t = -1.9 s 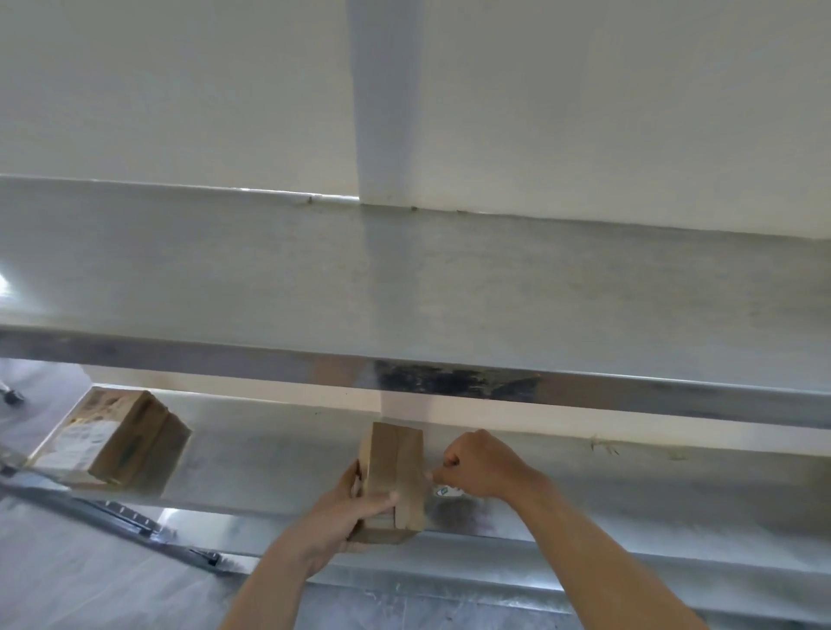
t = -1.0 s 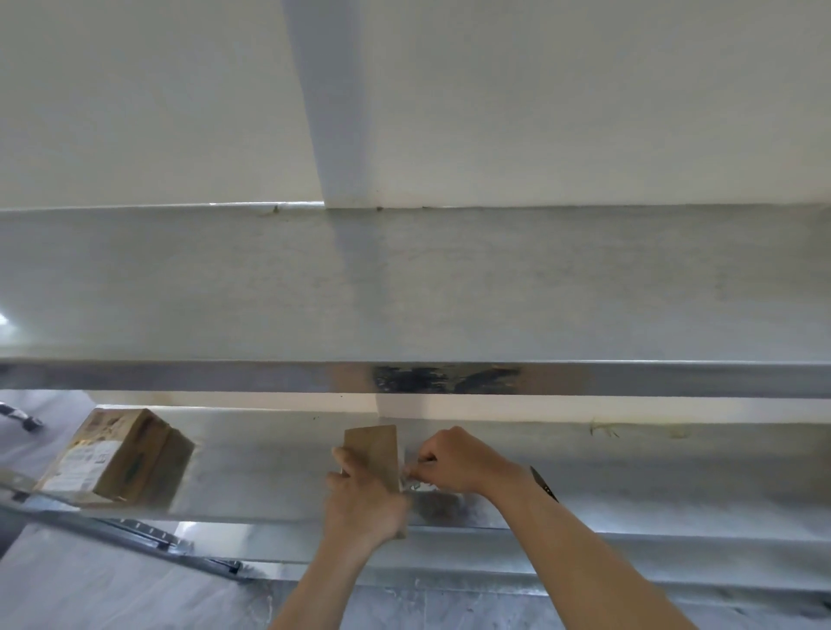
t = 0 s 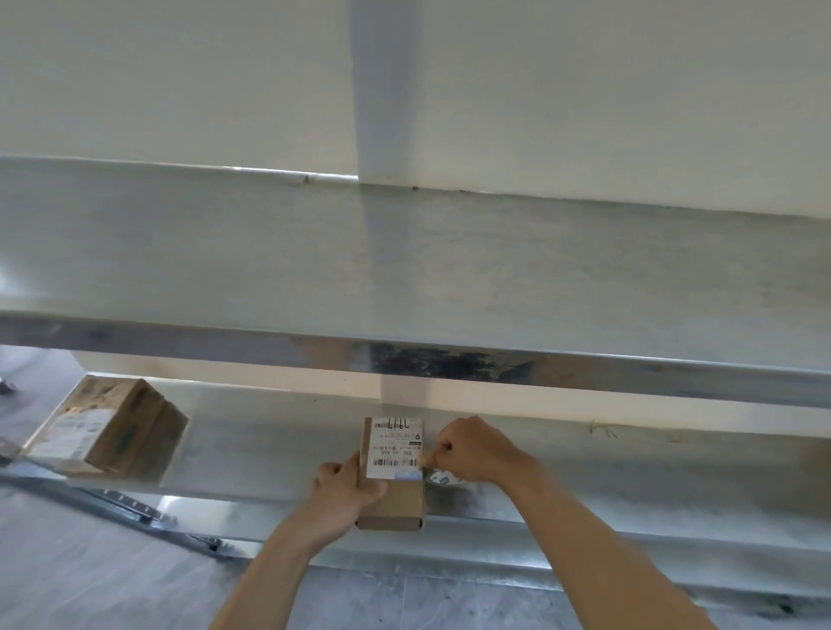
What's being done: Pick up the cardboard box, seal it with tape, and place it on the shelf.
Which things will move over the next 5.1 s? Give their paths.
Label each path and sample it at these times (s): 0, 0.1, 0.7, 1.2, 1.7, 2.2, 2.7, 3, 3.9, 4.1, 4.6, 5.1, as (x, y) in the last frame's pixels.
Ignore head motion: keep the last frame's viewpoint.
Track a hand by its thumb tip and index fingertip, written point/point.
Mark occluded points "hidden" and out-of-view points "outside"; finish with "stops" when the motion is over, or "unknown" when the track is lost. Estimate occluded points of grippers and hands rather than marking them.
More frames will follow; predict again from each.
small plain cardboard box with white label: (392, 473) (395, 472) (390, 461) (392, 467) (385, 470) (388, 453) (391, 464) (387, 467) (397, 480) (398, 487) stops
roll of clear tape: (445, 477) (446, 477) (448, 475) (471, 472) (445, 477) (450, 475) (439, 475) (462, 475) (451, 476) (452, 478) (464, 471) (470, 445)
left hand: (387, 480)/(383, 451) (395, 475)/(378, 434) (425, 483)/(352, 423) (405, 483)/(350, 433) (382, 475)/(359, 443) (424, 473)/(360, 435) (422, 477)/(366, 445) (413, 478)/(363, 449) (418, 465)/(431, 437) (427, 451)/(440, 446) (445, 444)/(451, 458) (475, 437)/(463, 451)
right hand: (425, 456)/(456, 468) (422, 456)/(454, 467) (426, 459)/(447, 471) (441, 450)/(464, 467) (414, 455)/(442, 470) (420, 456)/(446, 470) (419, 457)/(446, 466) (437, 455)/(467, 465) (424, 459)/(453, 469) (434, 459)/(458, 470) (444, 453)/(454, 456) (459, 469)/(459, 439)

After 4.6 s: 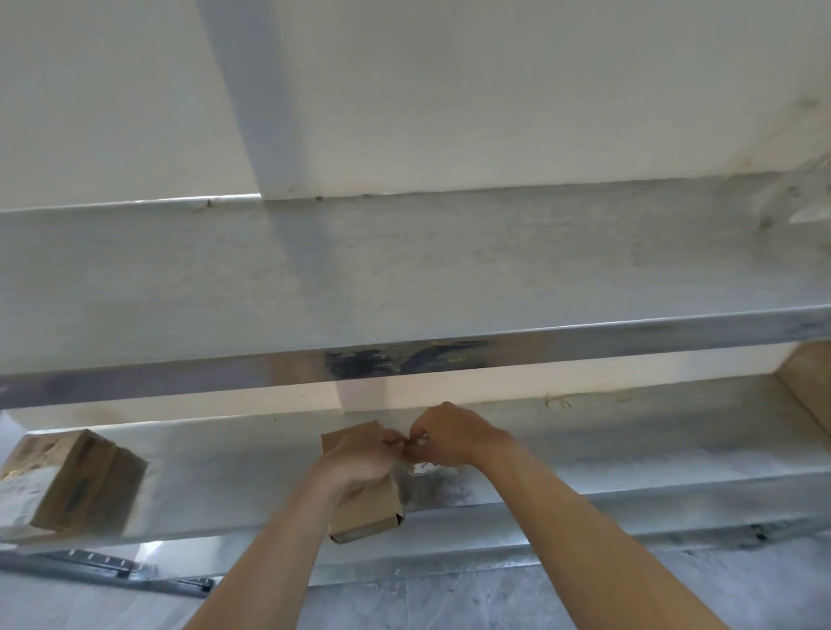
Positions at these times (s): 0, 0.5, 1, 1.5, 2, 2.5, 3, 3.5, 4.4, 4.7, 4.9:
small plain cardboard box with white label: (364, 491) (368, 495) (366, 499) (370, 505) (362, 508) (357, 507) (358, 506) (362, 502) (370, 495) stops
roll of clear tape: (425, 464) (425, 438) (438, 445) (439, 446) (438, 447) (438, 446) (437, 446) (441, 438) (442, 446) (451, 455) (460, 451)
black thread snips: hidden hidden (513, 472) (502, 465) (411, 501) (396, 478) (395, 476) (480, 468) (504, 483) stops
left hand: (404, 441)/(413, 454) (429, 429)/(421, 444) (429, 434)/(423, 450) (430, 436)/(425, 447) (428, 432)/(425, 449) (429, 432)/(430, 450) (429, 436)/(428, 455) (426, 426)/(429, 446) (404, 452)/(397, 430) (409, 456)/(403, 452) (417, 451)/(419, 455)
right hand: (402, 449)/(414, 451) (417, 463)/(415, 433) (509, 435)/(508, 418) (516, 469)/(520, 466) (421, 511)/(426, 536) (407, 489)/(400, 514) (406, 488)/(398, 507) (492, 483)/(490, 483) (447, 461)/(451, 445) (456, 470)/(465, 456) (464, 469)/(472, 455)

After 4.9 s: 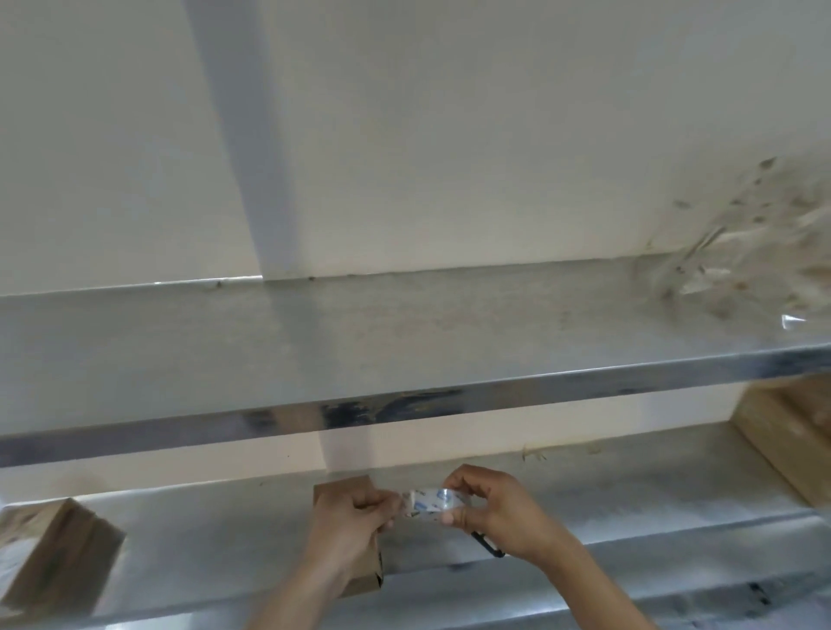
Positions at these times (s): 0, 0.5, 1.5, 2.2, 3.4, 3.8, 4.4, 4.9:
small plain cardboard box with white label: (353, 540) (348, 525) (338, 524) (527, 551) outside outside outside outside
roll of clear tape: (436, 501) (422, 509) (489, 481) stops
left hand: (396, 504)/(399, 508) (374, 496)/(373, 501) (303, 513)/(337, 514) (449, 519)/(481, 497) outside outside outside outside
right hand: (439, 518)/(446, 503) (423, 528)/(428, 513) (366, 503)/(357, 502) (577, 549)/(566, 529) outside outside outside outside

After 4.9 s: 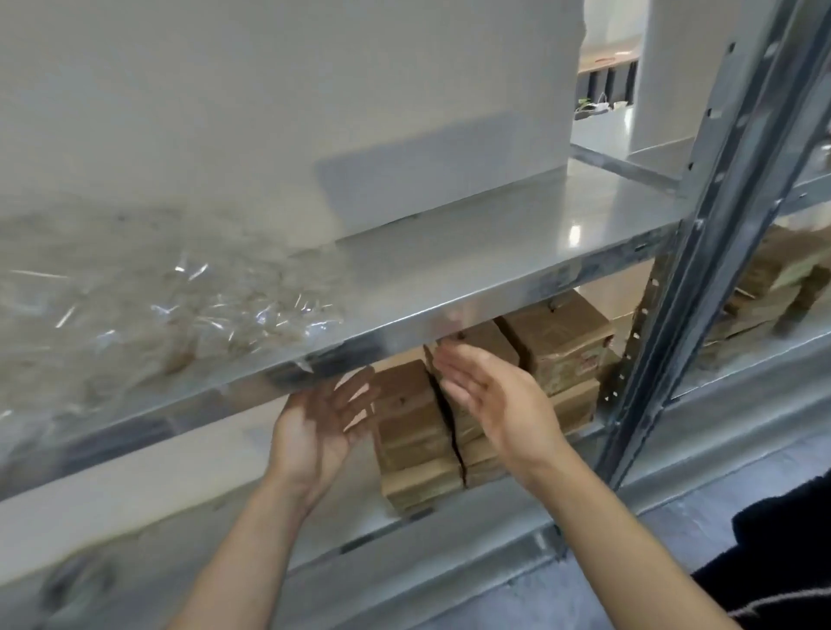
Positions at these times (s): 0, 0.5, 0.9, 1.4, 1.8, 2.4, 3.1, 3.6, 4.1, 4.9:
left hand: (333, 364)/(353, 369) outside unknown
right hand: (472, 356)/(446, 344) (44, 530)/outside outside outside outside outside outside outside outside outside

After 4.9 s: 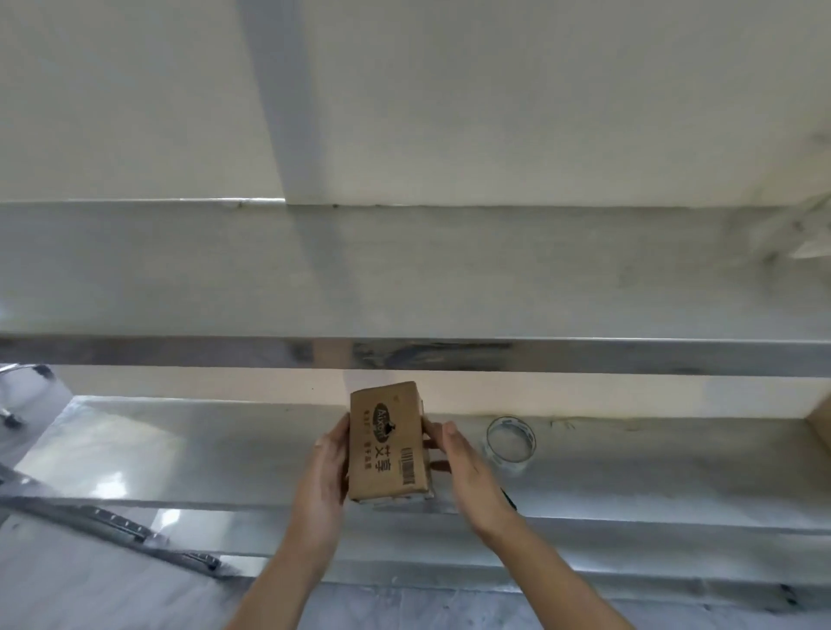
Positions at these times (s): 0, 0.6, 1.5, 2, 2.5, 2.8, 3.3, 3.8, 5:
printed cardboard box with shipping label: (388, 442) (410, 465) (410, 465) (410, 465) (410, 465) (410, 465) (410, 465) (409, 459) (413, 432)
roll of clear tape: (510, 442) (510, 442) (457, 431) (444, 443) (431, 431) (455, 433) (474, 439) (463, 452) (453, 454)
left hand: (336, 436)/(355, 416) (343, 440)/(365, 435) (431, 401)/(439, 393) (407, 424)/(413, 429) (372, 428)/(379, 447) (361, 434)/(369, 453) (357, 444)/(363, 463) (375, 458)/(366, 462) (459, 447)/(367, 427)
right hand: (447, 422)/(414, 426) (466, 423)/(451, 454) (466, 449)/(464, 445) (450, 462)/(449, 464) (400, 406)/(434, 426) (411, 422)/(448, 426) (430, 426)/(465, 429) (430, 435)/(463, 442) (431, 432)/(460, 442)

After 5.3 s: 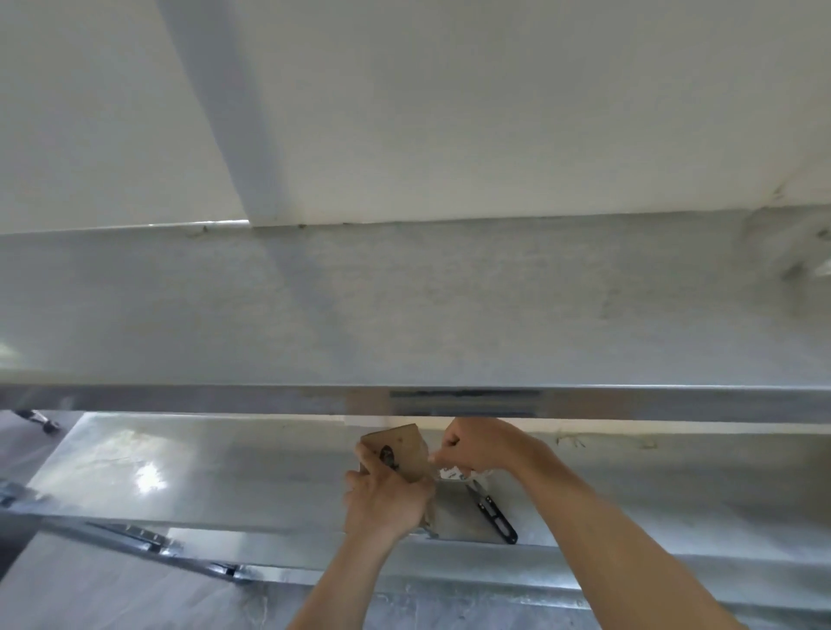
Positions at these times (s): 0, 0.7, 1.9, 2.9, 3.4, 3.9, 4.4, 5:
printed cardboard box with shipping label: (397, 462) (347, 487) (349, 487) (336, 493) (339, 485) (359, 490) (368, 486) (348, 489)
roll of clear tape: (460, 472) (415, 481) (443, 486) (401, 490) (404, 495) (424, 487) (439, 486) (412, 488)
left hand: (435, 467)/(354, 440) (352, 490)/(330, 472) (366, 496)/(304, 450) (343, 492)/(321, 463) (381, 494)/(305, 453) (375, 505)/(343, 484) (371, 496)/(355, 487) (355, 485)/(339, 463)
right hand: (429, 455)/(459, 467) (377, 468)/(409, 475) (406, 466)/(438, 480) (360, 474)/(392, 483) (369, 472)/(394, 485) (385, 467)/(413, 476) (400, 467)/(441, 473) (368, 468)/(409, 474)

